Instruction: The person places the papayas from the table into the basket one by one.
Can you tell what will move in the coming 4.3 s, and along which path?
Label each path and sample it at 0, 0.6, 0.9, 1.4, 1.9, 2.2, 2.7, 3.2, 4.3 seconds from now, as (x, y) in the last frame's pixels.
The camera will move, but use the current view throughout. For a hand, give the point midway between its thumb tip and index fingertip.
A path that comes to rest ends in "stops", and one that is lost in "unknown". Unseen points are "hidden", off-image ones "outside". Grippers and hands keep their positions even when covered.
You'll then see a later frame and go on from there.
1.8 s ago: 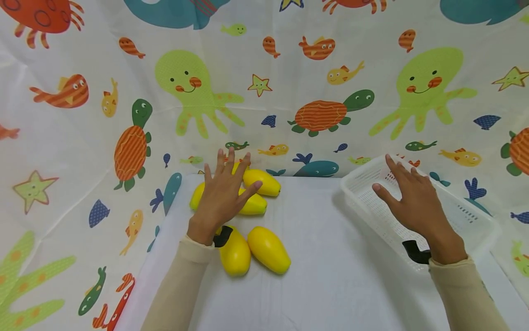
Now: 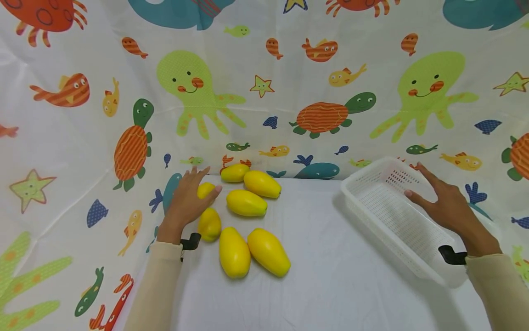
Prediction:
right hand: (410, 178) (423, 180) (428, 182) (435, 184) (438, 188) (444, 189) (443, 192) (441, 195) (451, 199)

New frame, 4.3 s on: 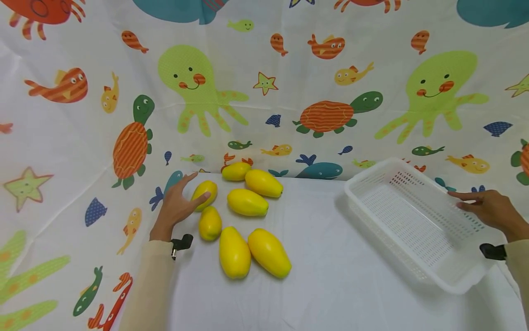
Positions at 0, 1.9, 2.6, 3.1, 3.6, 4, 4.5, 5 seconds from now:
white plastic basket: (422, 224) hidden (410, 227) (404, 228) (401, 230) (400, 232) (398, 232) (395, 234)

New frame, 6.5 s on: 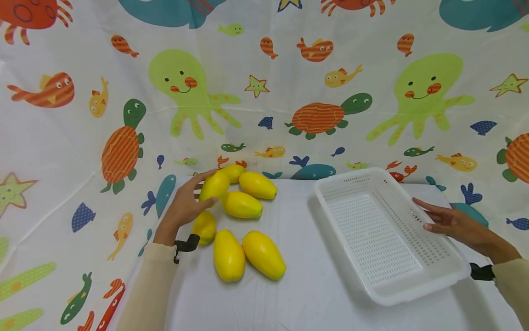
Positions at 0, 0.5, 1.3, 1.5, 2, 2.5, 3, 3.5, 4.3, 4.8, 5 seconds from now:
white plastic basket: (386, 234) (384, 236) (381, 237) (379, 238) (373, 240) (370, 241) (367, 242) (364, 243) (360, 243) stops
small yellow papaya: (214, 188) (222, 190) (229, 190) (229, 190) (235, 190) (244, 190) (257, 189) (267, 192) (287, 198) (297, 199) (301, 200)
left hand: (211, 185) (218, 186) (226, 187) (227, 187) (232, 187) (241, 187) (255, 187) (265, 190) (286, 198) (296, 198) (300, 199)
right hand: (416, 212) (416, 215) (416, 221) (415, 223) (410, 227) (407, 230) (404, 231) (401, 234) (397, 235) stops

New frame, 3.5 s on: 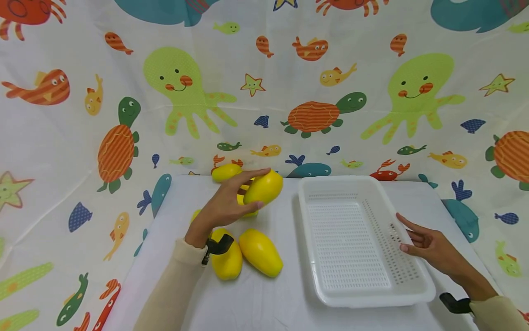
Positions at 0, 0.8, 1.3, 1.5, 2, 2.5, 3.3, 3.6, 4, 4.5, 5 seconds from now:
small yellow papaya: (264, 189) (283, 196) (293, 196) (297, 197) (306, 200) (316, 199) (319, 192) stops
left hand: (262, 188) (283, 195) (293, 195) (297, 196) (307, 199) (317, 198) (319, 191) stops

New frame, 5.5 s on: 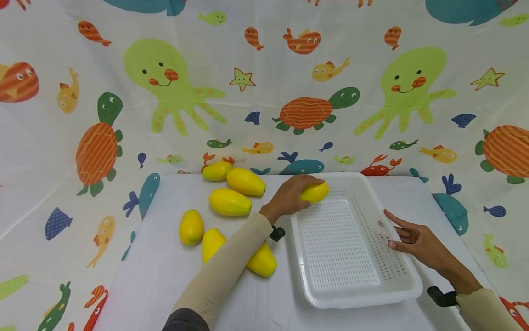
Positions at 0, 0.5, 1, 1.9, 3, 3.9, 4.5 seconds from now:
small yellow papaya: (312, 192) (313, 196) (311, 202) stops
left hand: (314, 193) (314, 197) (312, 198) (312, 194) (299, 200) (277, 223) (266, 236)

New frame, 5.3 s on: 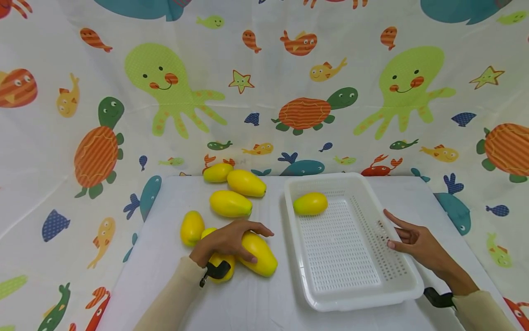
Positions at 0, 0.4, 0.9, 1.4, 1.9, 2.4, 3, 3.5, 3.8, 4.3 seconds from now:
large yellow papaya: (257, 254) (258, 254) (259, 252) (259, 249) (262, 244) (266, 229) (276, 220) (283, 217) (289, 215) (299, 212)
left hand: (260, 249) (258, 253) (259, 252) (260, 249) (262, 243) (267, 227) (276, 217) (285, 212) (291, 211) (302, 208)

